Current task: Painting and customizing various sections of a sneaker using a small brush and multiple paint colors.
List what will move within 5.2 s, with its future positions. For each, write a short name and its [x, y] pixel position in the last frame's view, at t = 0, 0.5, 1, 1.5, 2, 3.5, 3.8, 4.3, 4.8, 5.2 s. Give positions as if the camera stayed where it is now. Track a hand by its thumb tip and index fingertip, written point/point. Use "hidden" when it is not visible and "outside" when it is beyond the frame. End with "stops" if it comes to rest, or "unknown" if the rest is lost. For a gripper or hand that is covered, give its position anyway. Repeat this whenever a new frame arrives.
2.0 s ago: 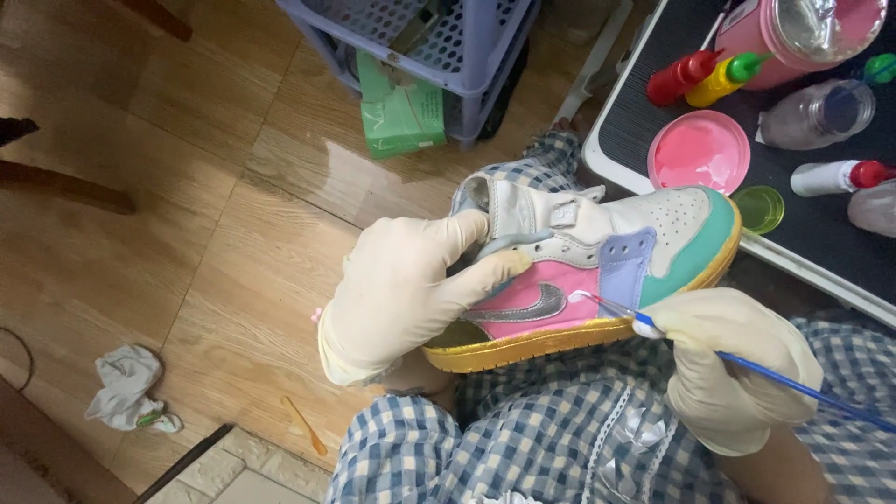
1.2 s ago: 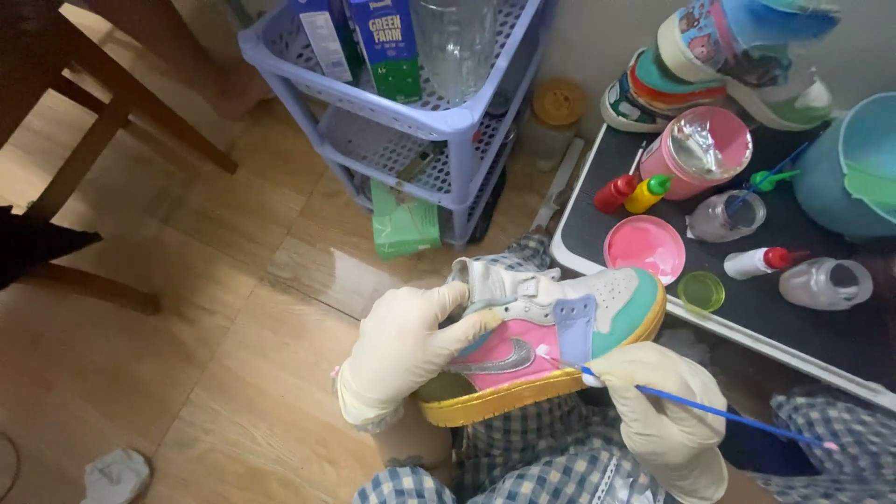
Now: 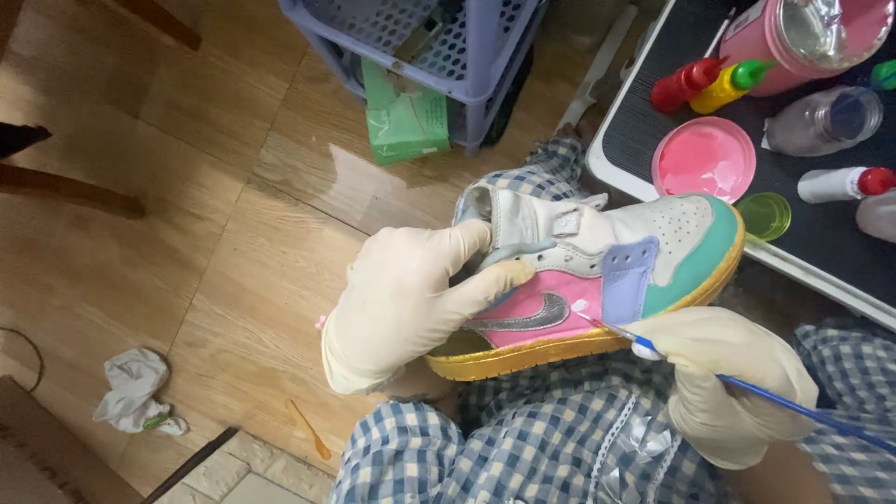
thin blue paintbrush: [752, 388] [752, 387] [751, 384] [756, 380] [766, 379] [770, 384] [768, 384] [776, 382] [777, 384] [767, 376]
right hand: [688, 362]/[664, 348] [696, 362]/[679, 355] [695, 356]/[671, 347] [696, 347]/[665, 338] [692, 329]/[671, 327] [692, 329]/[664, 326] [686, 326]/[660, 325] [690, 331]/[677, 323] [683, 330]/[667, 333] [672, 327]/[663, 323]

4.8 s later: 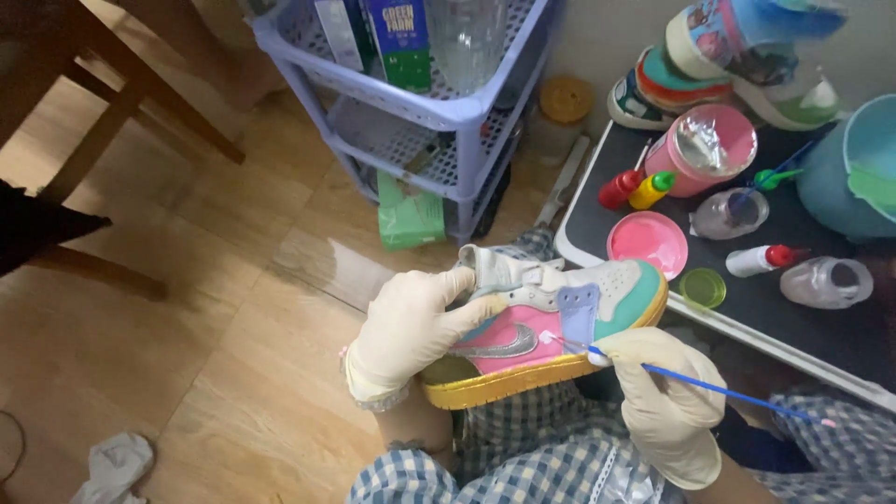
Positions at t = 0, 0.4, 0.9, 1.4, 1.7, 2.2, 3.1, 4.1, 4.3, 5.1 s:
thin blue paintbrush: [693, 381] [687, 378] [692, 380] [692, 386] [738, 337] [823, 334] outside outside outside [801, 315]
left hand: [502, 301]/[441, 313] [501, 300]/[442, 310] [502, 301]/[442, 311] [499, 302]/[440, 310] [500, 301]/[441, 309] [500, 298]/[454, 313] [497, 295]/[452, 318] [494, 296]/[489, 291] [495, 296]/[472, 312] [497, 301]/[442, 319]
right hand: [622, 346]/[613, 351] [615, 346]/[610, 345] [625, 344]/[613, 349] [628, 344]/[617, 345] [699, 315]/[657, 346] [815, 326]/[788, 312] outside [875, 270]/outside outside [775, 295]/[770, 287]

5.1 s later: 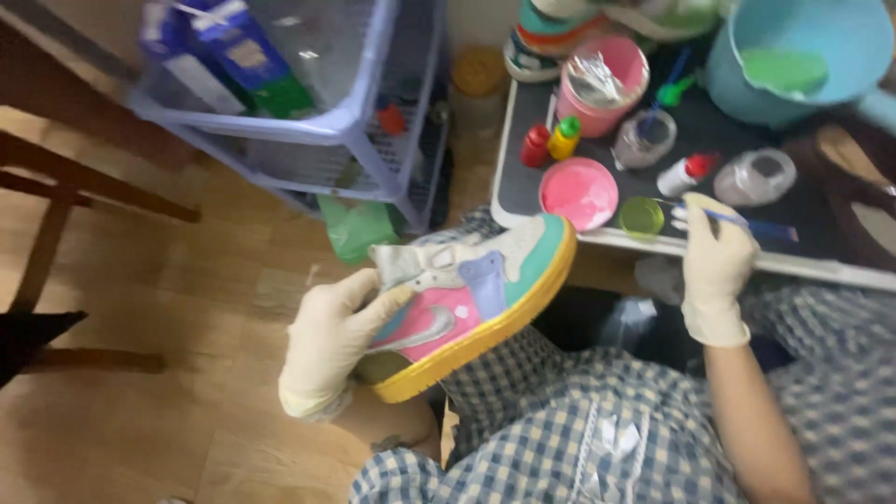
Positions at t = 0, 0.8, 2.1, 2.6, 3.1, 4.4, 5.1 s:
multicolored sneaker with yellow sole: [459, 301] [459, 294] [466, 290] [464, 288] [451, 281] stops
thin blue paintbrush: [725, 217] [685, 194] [667, 187] [607, 311] [572, 328] stops
left hand: [409, 287]/[357, 318] [410, 284]/[355, 316] [408, 289]/[355, 314] [416, 289]/[372, 310] [413, 288]/[378, 305] stops
right hand: [697, 205]/[692, 198] [653, 188]/[654, 187] [638, 185]/[638, 182] [575, 314]/[563, 312] [537, 309]/[544, 309] [534, 305]/[538, 302] [528, 307]/[530, 299]

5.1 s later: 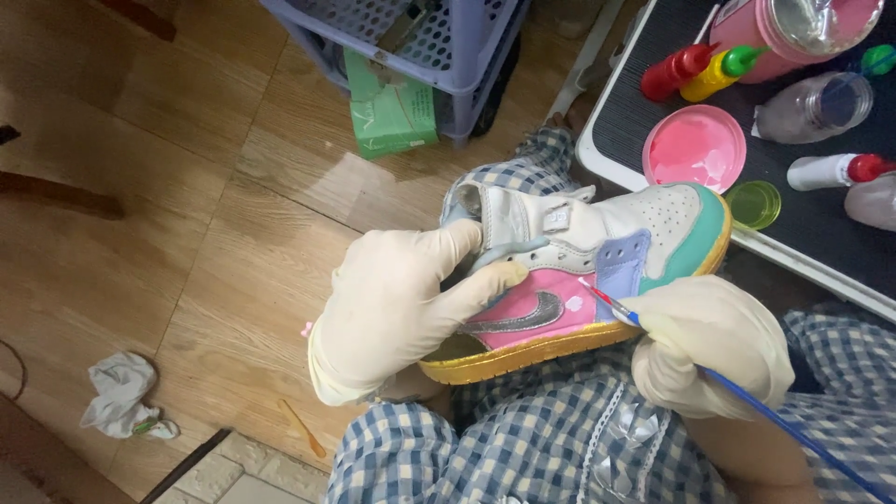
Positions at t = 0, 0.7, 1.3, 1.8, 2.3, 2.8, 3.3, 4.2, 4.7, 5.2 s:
thin blue paintbrush: [728, 384] [728, 383] [732, 379] [733, 384] [730, 390] [731, 389] [734, 386] [715, 397] stops
left hand: [517, 272]/[456, 270] [516, 270]/[447, 278] [517, 269]/[446, 279] [517, 271]/[448, 278] [518, 269]/[440, 279] [517, 270]/[442, 279] [517, 270]/[440, 280] [517, 272]/[446, 278] [517, 277]/[453, 277] [518, 272]/[445, 278]
right hand: [673, 338]/[658, 315] [680, 338]/[663, 317] [688, 339]/[668, 320] [681, 341]/[669, 322] [669, 340]/[659, 318] [688, 347]/[659, 322] [684, 343]/[665, 320] [656, 349]/[646, 324] [646, 343]/[633, 326] [648, 347]/[632, 324]

